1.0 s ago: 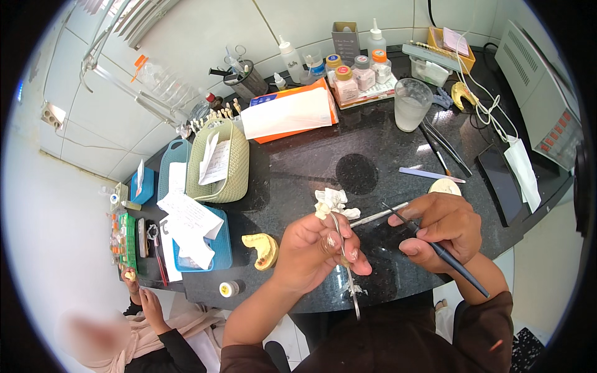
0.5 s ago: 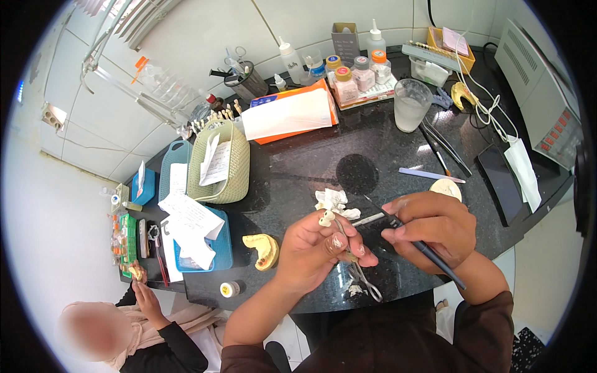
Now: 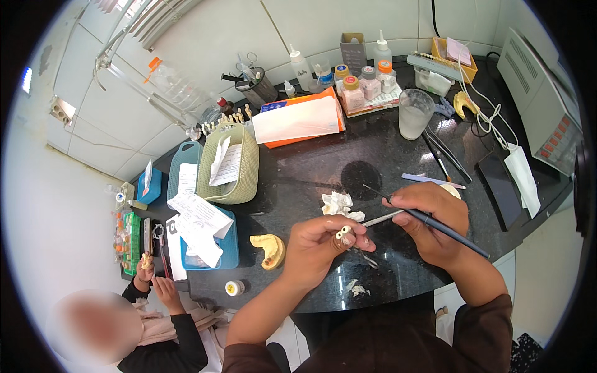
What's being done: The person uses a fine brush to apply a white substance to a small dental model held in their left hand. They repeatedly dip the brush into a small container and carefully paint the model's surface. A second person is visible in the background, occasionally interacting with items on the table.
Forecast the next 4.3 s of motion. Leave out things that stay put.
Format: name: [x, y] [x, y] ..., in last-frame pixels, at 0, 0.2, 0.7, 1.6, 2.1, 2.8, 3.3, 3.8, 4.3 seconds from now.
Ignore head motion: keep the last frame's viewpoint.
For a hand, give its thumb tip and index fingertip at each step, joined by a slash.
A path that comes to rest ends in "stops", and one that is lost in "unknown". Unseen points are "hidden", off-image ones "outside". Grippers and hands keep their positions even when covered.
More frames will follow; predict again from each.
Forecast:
fine brush with dark blue handle: [431, 222] [420, 203] [382, 237] [379, 243] [374, 248] [438, 233] [434, 249] [433, 262] [431, 266]
small white two-tooth dental model: [342, 232] [329, 218] [299, 177] [319, 180] [320, 180] [345, 212] [356, 249] [360, 257] [360, 260]
metal locking forceps: [360, 253] [348, 245] [314, 222] [322, 224] [324, 223] [348, 245] [370, 250] hidden hidden
left hand: [350, 237]/[361, 231] [339, 225]/[348, 218] [307, 193]/[319, 183] [320, 197]/[331, 187] [323, 198]/[333, 190] [348, 224]/[352, 217] [361, 250]/[368, 242] stops
right hand: [392, 220]/[396, 201] [391, 207]/[392, 194] [364, 275]/[372, 267] [363, 278]/[370, 269] [361, 283]/[368, 273] [404, 243]/[423, 226] [401, 257]/[422, 237] [397, 270]/[418, 256] [393, 273]/[412, 262]

